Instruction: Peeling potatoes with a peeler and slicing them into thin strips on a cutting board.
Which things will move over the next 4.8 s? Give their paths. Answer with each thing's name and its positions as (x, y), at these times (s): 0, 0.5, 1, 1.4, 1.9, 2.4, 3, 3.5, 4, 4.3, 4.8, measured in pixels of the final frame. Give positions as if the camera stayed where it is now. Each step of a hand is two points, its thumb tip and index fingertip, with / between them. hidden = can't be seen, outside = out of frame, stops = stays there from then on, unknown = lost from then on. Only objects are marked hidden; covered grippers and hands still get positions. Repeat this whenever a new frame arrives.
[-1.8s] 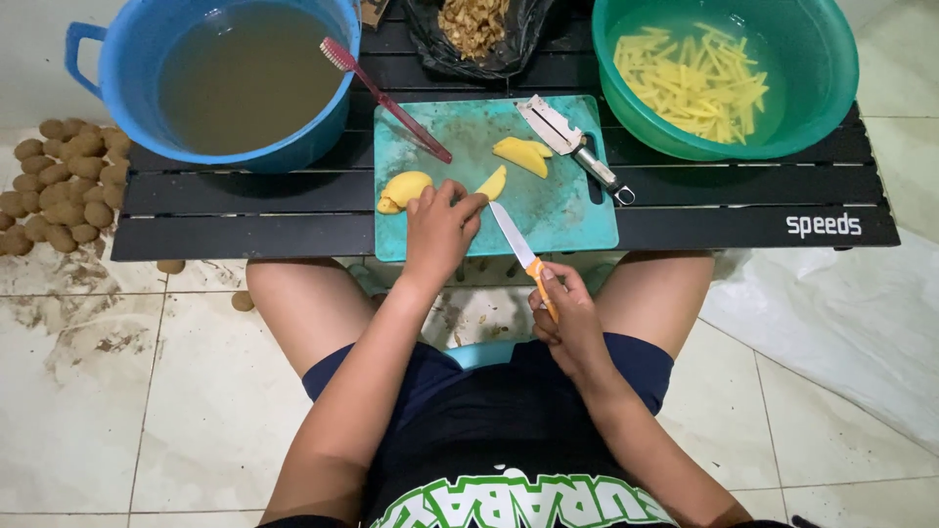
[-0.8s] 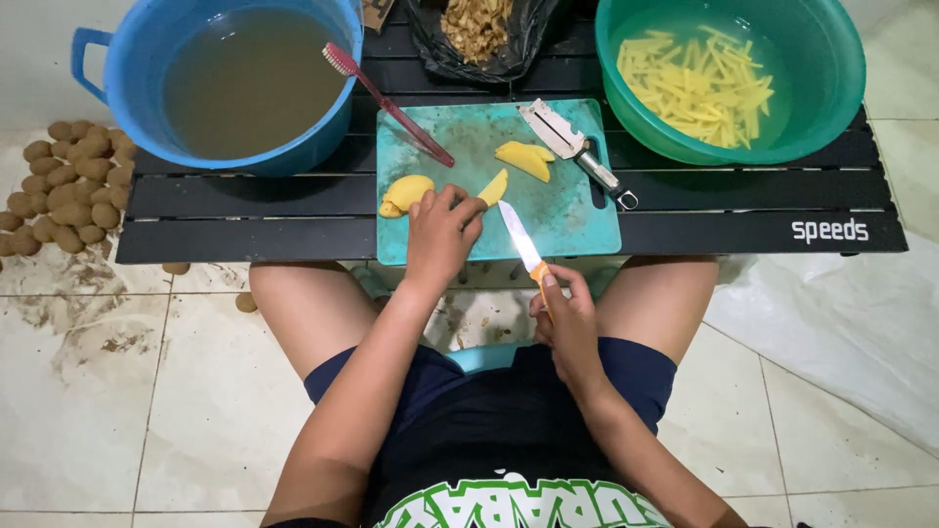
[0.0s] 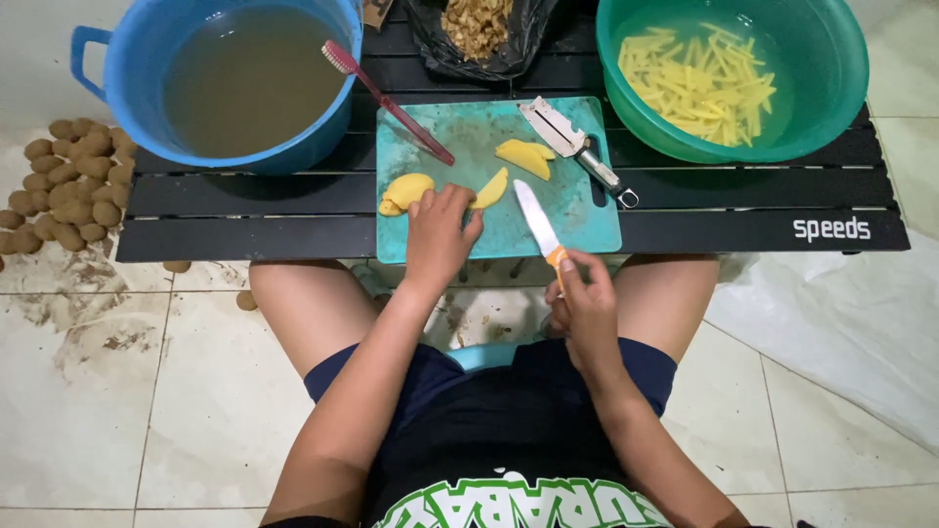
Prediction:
orange-handled knife: (549, 243) (560, 249) (584, 247) (621, 249) (617, 249) (604, 239) (554, 244) (556, 250) (552, 268) stops
peeled potato slice: (490, 191) (490, 191) (490, 191) (490, 191) (490, 191) (490, 191) (493, 192) (494, 213) (492, 214) (499, 210) (499, 210)
left hand: (478, 213)/(473, 204) (482, 213)/(479, 214) (510, 169)/(507, 171) (553, 87)/(549, 95) (465, 52)/(463, 27) (449, 50)/(465, 30) (492, 212)/(485, 191) (478, 217)/(495, 202) (499, 223)/(500, 209) (500, 217)/(500, 206) (502, 216)/(499, 206)
right hand: (567, 261)/(564, 250) (577, 266)/(574, 257) (601, 262)/(596, 253) (641, 266)/(634, 257) (638, 268)/(626, 254) (624, 255)/(613, 247) (566, 268)/(565, 248) (567, 272)/(566, 247) (564, 293)/(561, 269) stops

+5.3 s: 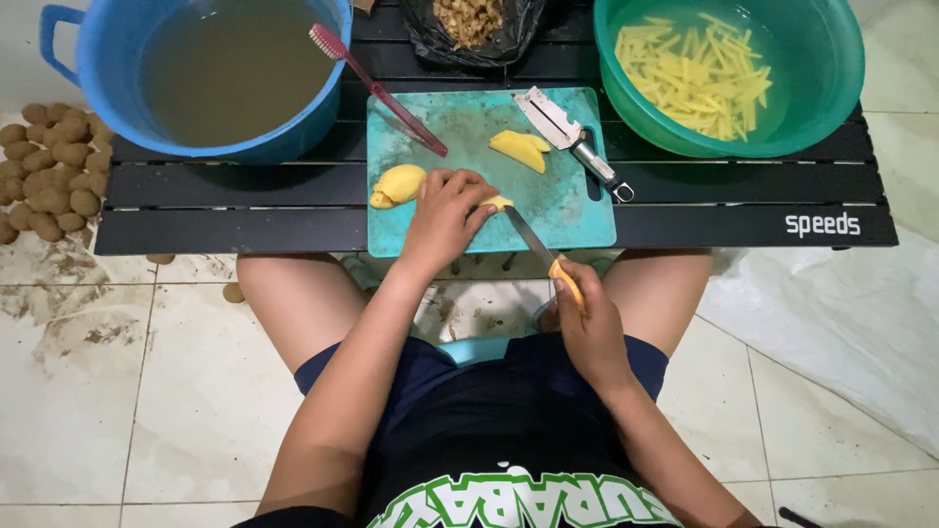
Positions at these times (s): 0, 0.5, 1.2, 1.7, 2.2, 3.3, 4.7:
orange-handled knife: (547, 260) (549, 263) (534, 265) (528, 265) (522, 265) (530, 262) (542, 262)
right hand: (556, 284)/(555, 261) (568, 281)/(562, 259) (540, 287)/(537, 265) (528, 289)/(530, 265) (522, 290)/(523, 270) (533, 300)/(534, 278) (549, 290)/(547, 265)

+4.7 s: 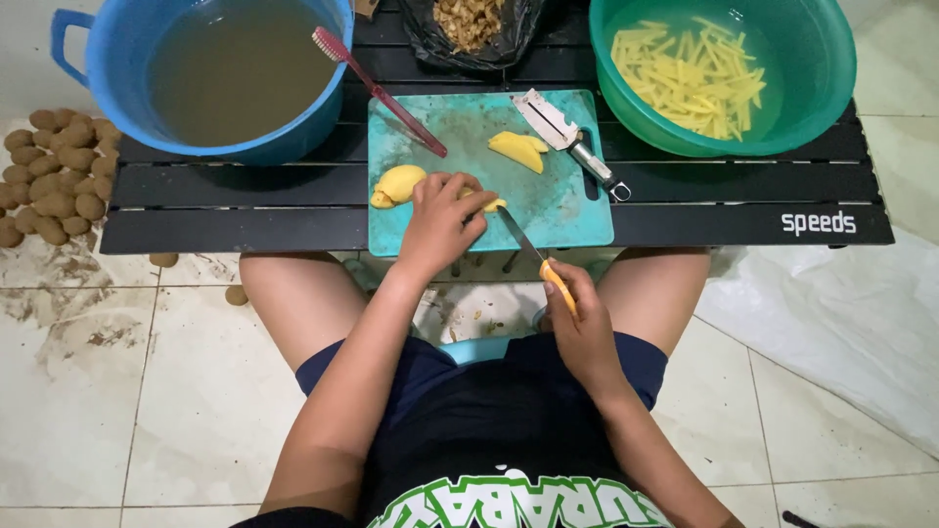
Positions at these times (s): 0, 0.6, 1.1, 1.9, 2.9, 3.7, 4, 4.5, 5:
orange-handled knife: (540, 260) (539, 259) (535, 263) (542, 272) (572, 203) (538, 119) (537, 222) (538, 250) (507, 204)
left hand: (478, 215)/(490, 204) (478, 214)/(489, 203) (479, 214)/(490, 203) (471, 215)/(475, 213) (457, 195)/(464, 190) (462, 202)/(464, 195) (451, 194)/(451, 179) (463, 203)/(467, 195) (482, 211)/(470, 202)
right hand: (547, 287)/(545, 263) (546, 286)/(544, 261) (542, 288)/(539, 264) (555, 288)/(551, 268) (587, 226)/(594, 201) (542, 149)/(543, 116) (542, 248)/(544, 223) (547, 271)/(546, 246) (517, 222)/(507, 202)

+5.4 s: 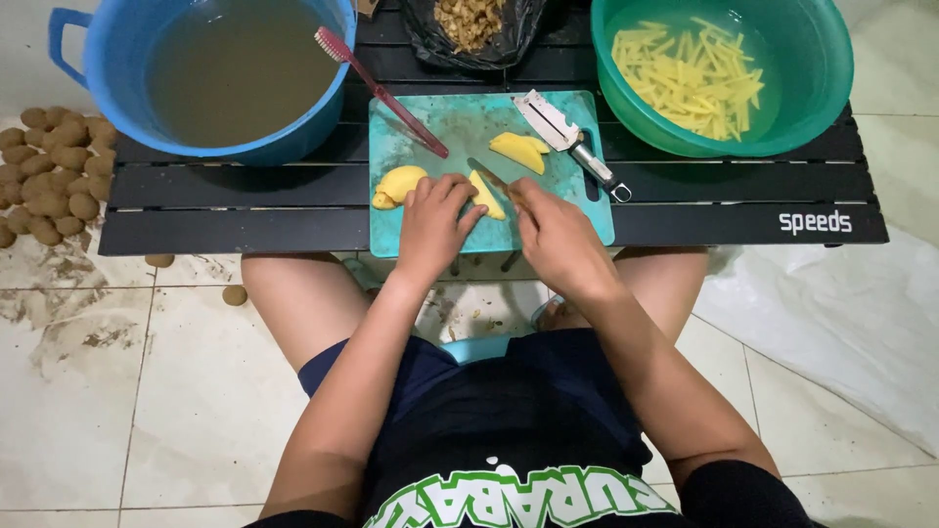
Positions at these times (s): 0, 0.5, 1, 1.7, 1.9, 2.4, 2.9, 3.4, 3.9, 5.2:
orange-handled knife: (508, 191) (505, 201) (527, 235) (538, 217) (507, 206) (501, 203) (502, 205) (524, 236) (555, 264) (522, 232)
right hand: (522, 213)/(508, 196) (513, 214)/(504, 191) (536, 261)/(532, 235) (547, 237)/(538, 212) (514, 227)/(506, 207) (513, 224)/(502, 204) (511, 225)/(501, 206) (532, 255)/(528, 238) (567, 288)/(559, 266) (531, 256)/(526, 234)

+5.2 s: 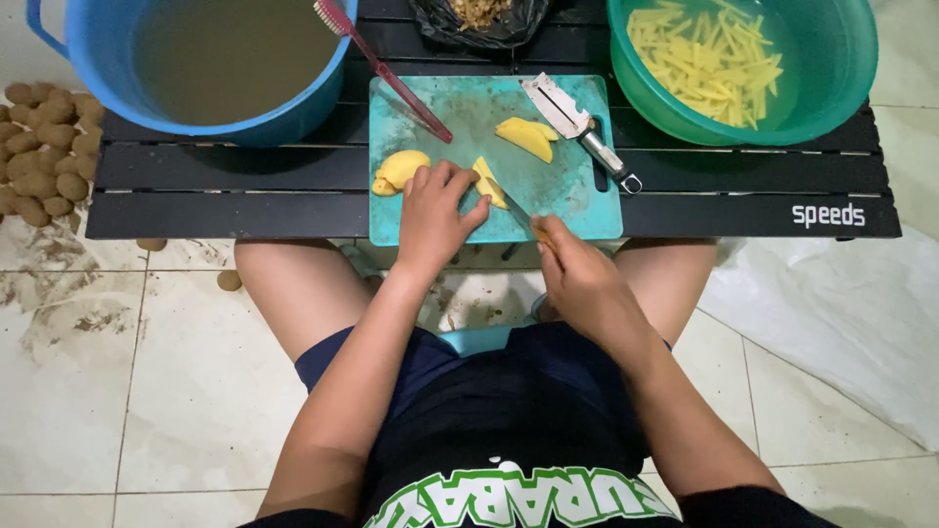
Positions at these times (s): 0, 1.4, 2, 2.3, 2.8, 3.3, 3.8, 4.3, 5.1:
orange-handled knife: (528, 223) (507, 207) (522, 227) (543, 248) (539, 238) (518, 224) (515, 218) (508, 216) (556, 263)
left hand: (488, 198)/(474, 182) (478, 195)/(475, 188) (479, 194)/(476, 185) (479, 195)/(476, 186) (461, 192)/(467, 186) (469, 196)/(474, 195) stops
right hand: (538, 248)/(533, 224) (520, 238)/(511, 211) (540, 258)/(527, 228) (558, 286)/(548, 261) (552, 271)/(546, 242) (531, 250)/(522, 222) (527, 243)/(519, 216) (524, 247)/(510, 222) (563, 290)/(558, 262)

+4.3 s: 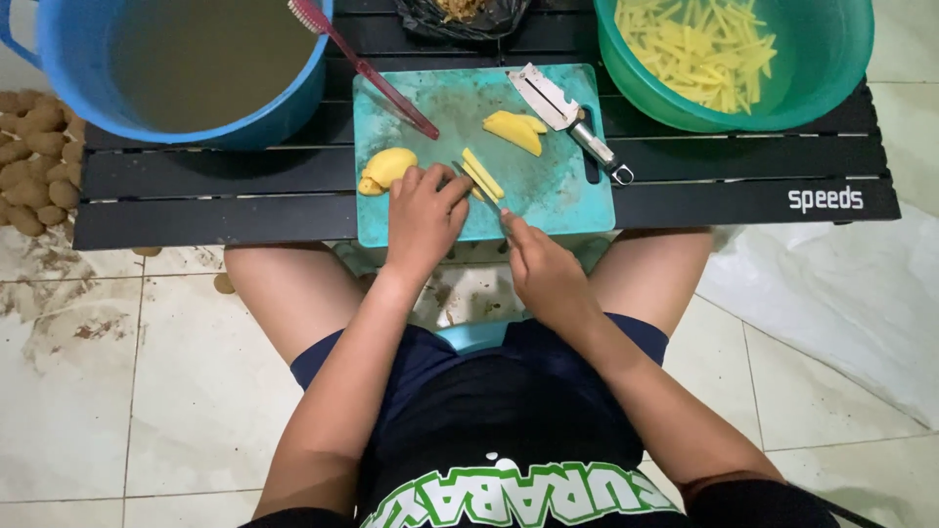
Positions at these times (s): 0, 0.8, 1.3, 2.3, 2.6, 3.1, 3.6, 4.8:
orange-handled knife: (497, 211) (548, 258) (568, 213) (525, 218) (528, 221) (534, 225) (557, 235) (567, 217)
peeled potato slice: (480, 176) (482, 178) (481, 178) (470, 175) (473, 176) (482, 176) (496, 171) (500, 164)
left hand: (460, 195)/(468, 190) (458, 195)/(465, 195) (459, 199)/(464, 199) (465, 190)/(463, 180) (440, 173)/(443, 168) (462, 194)/(450, 199) (477, 194)/(482, 184) (485, 178)/(482, 176)
right hand: (515, 243)/(501, 218) (555, 286)/(549, 257) (586, 221)/(579, 206) (541, 225)/(532, 209) (543, 229)/(537, 213) (548, 238)/(544, 218) (576, 247)/(565, 223) (583, 234)/(577, 207)

